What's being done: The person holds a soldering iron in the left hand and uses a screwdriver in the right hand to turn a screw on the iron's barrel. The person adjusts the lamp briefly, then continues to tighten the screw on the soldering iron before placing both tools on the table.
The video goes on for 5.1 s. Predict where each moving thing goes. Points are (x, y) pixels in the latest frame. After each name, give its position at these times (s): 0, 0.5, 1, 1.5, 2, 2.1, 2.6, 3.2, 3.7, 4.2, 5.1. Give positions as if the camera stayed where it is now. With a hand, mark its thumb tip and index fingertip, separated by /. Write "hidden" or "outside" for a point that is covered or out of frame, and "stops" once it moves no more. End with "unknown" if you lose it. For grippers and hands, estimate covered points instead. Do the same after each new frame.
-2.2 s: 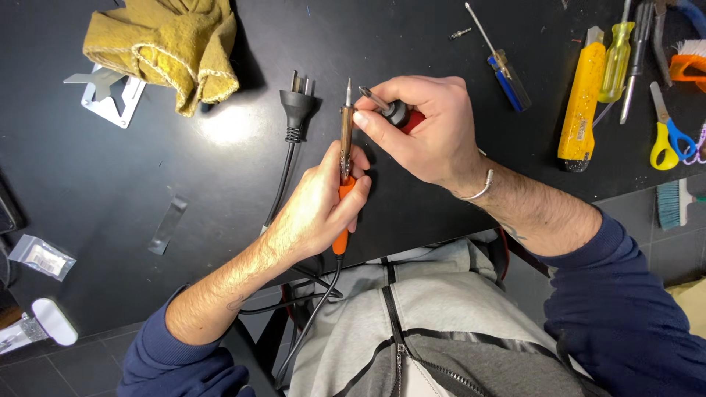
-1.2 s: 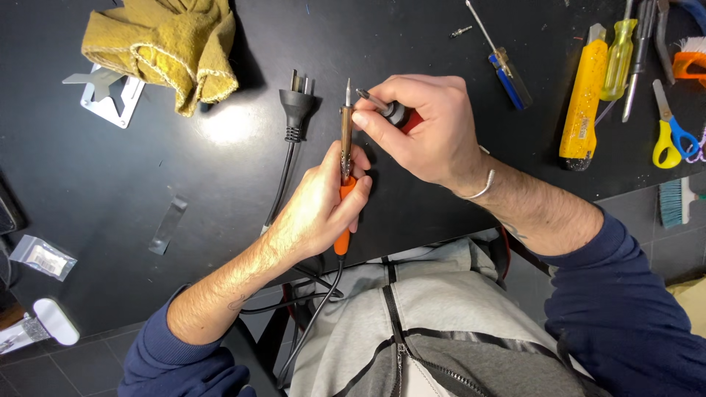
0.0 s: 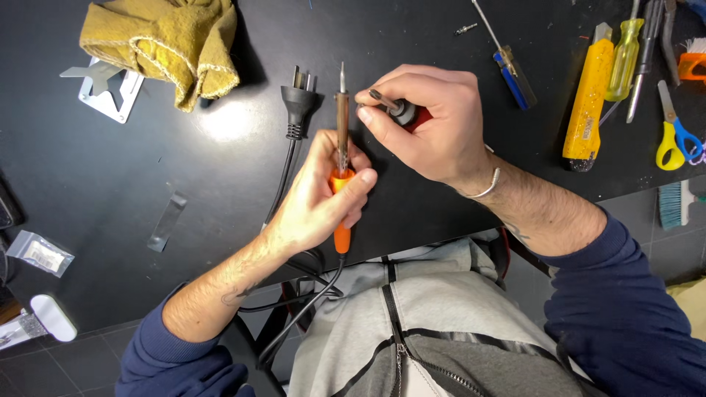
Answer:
orange-handled soldering iron: (342, 169) (322, 170) (328, 173) (328, 177) (333, 174) (331, 171) (326, 168) (328, 172) (329, 179) (330, 180) (321, 183)
stubby red and black screwdriver: (403, 111) (397, 115) (396, 120) (400, 121) (392, 109) (392, 106) (386, 112) (376, 121) (378, 130) (377, 124) (399, 91)
tiny metal screw: (357, 105) (356, 109) (355, 113) (355, 115) hidden hidden hidden (329, 111) (332, 116) (335, 117) (363, 102)
left hand: (370, 174)/(353, 164) (310, 143)/(338, 169) (319, 147)/(348, 184) (320, 143)/(351, 178) (331, 150)/(363, 164) (329, 145)/(361, 158) (324, 140)/(349, 143) (332, 145)/(351, 145) (339, 151)/(345, 152) (340, 151)/(346, 154) (320, 147)/(325, 177)
right hand: (364, 104)/(366, 102) (357, 102)/(359, 101) (357, 108)/(361, 108) (357, 109)/(357, 109) (369, 101)/(369, 101) (370, 102)/(371, 100) (366, 94)/(362, 97) (352, 104)/(354, 111) (350, 123)/(345, 117) (349, 123)/(351, 120) (374, 92)/(387, 86)

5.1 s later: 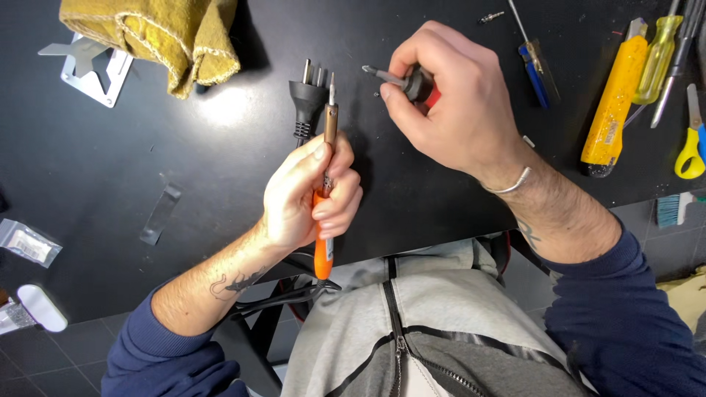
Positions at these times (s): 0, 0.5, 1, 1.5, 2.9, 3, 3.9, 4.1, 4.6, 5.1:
orange-handled soldering iron: (327, 184) (324, 186) (320, 181) (320, 181) (337, 196) (336, 196) (353, 183) (355, 181) stops
stubby red and black screwdriver: (415, 85) (408, 94) (407, 97) (412, 95) (430, 118) (432, 122) (422, 129) (419, 127) (411, 118) (410, 112)
tiny metal screw: (375, 95) hidden hidden hidden hidden hidden (368, 131) (365, 128) (363, 121) (362, 117)
left hand: (327, 145)/(331, 177) (324, 150)/(328, 182) (317, 139)/(327, 171) (315, 137)/(324, 169) (342, 167)/(345, 198) (342, 168)/(345, 199) (354, 175)/(368, 190) (353, 174)/(371, 187) (356, 172)/(371, 180) (365, 172)/(373, 172)
right hand: (387, 84)/(402, 80) (378, 90)/(376, 81) (371, 95)/(385, 96) (386, 87)/(396, 87) (375, 108)/(384, 115) (373, 111)/(380, 119) (369, 127)/(376, 125) (364, 124)/(371, 122) (365, 121)/(371, 124) (365, 116)/(368, 121)

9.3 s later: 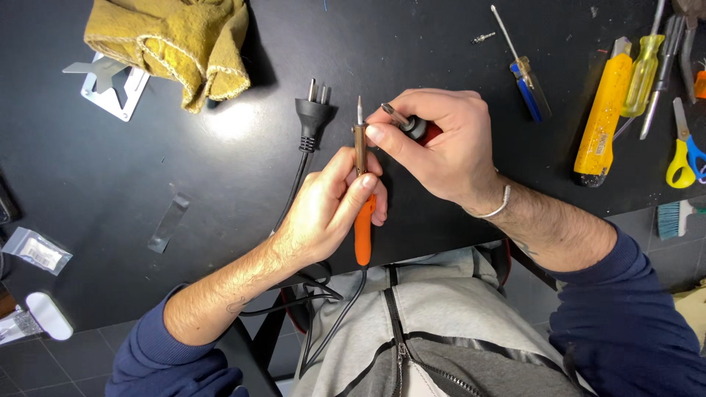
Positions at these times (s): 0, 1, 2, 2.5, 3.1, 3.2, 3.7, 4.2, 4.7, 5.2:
orange-handled soldering iron: (362, 189) (362, 188) (361, 189) (336, 178) (324, 180) stops
stubby red and black screwdriver: (413, 126) (413, 128) (410, 124) (405, 102) (395, 123) stops
left hand: (372, 177)/(375, 177) (370, 176)/(375, 178) (368, 175)/(376, 179) (342, 148)/(354, 166) (329, 147)/(344, 168) (329, 147)/(344, 168) (331, 146)/(346, 165) (328, 149)/(347, 167) (329, 148)/(348, 166) (335, 146)/(349, 167)
right hand: (371, 123)/(375, 126) (370, 122)/(376, 128) (368, 121)/(378, 123) (386, 108)/(381, 84) (374, 115)/(375, 113) (371, 113)/(375, 110) (367, 113)/(369, 119) (367, 115)/(369, 120) (369, 121)/(369, 119) (369, 122)/(370, 119)

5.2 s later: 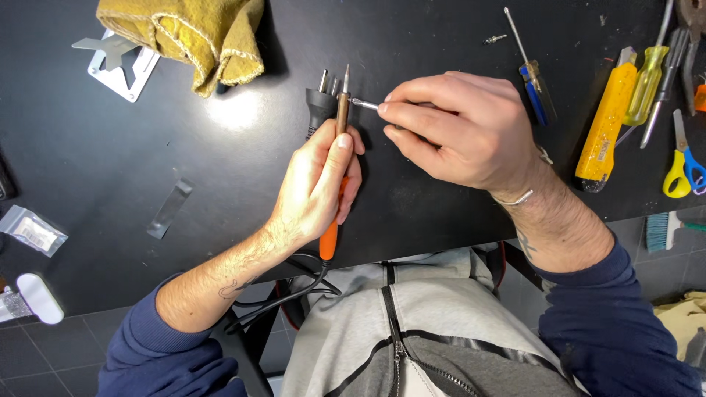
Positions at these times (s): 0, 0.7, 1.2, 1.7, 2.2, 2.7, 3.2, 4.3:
tiny metal screw: (352, 100) (365, 112) stops
left hand: (348, 135)/(359, 158) (360, 148)/(364, 160) (357, 156)/(360, 154) stops
right hand: (384, 112)/(384, 110) (389, 149)/(417, 111) (395, 131)/(411, 106) (397, 128)/(425, 115) (397, 126)/(425, 119) (396, 131)/(418, 110) (396, 135)/(421, 108) (394, 129)/(420, 120)

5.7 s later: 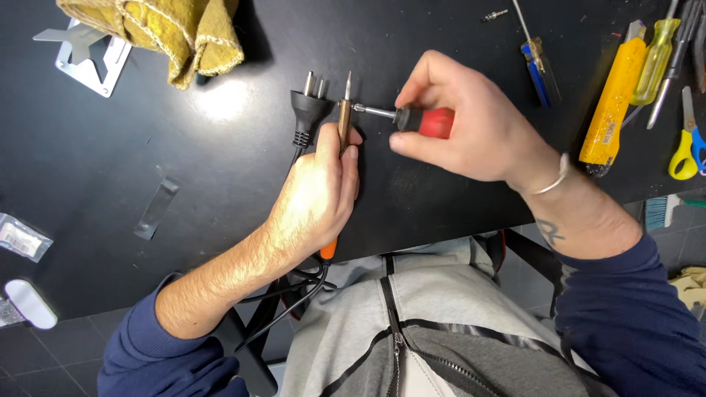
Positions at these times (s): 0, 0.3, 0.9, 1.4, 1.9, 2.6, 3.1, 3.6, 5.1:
orange-handled soldering iron: (338, 172) (335, 172) (337, 174) (334, 172) (336, 175) (317, 172) (362, 136) (370, 83) (359, 69)
stubby red and black screwdriver: (408, 119) (406, 110) (409, 118) (402, 111) (408, 124) (424, 126) (405, 186) (410, 163) (408, 155)
left hand: (352, 150)/(356, 142) (349, 147)/(353, 140) (351, 152)/(352, 139) (348, 151)/(349, 133) (350, 157)/(349, 119) (319, 148)/(347, 133) (343, 157)/(348, 103) outside (37, 226)/outside
right hand: (394, 143)/(404, 106) (383, 123)/(402, 97) (388, 122)/(407, 129) (383, 130)/(400, 99) (383, 127)/(370, 104) (384, 173)/(407, 150) (358, 210)/(402, 199) (363, 177)/(407, 179) (364, 167)/(400, 170)

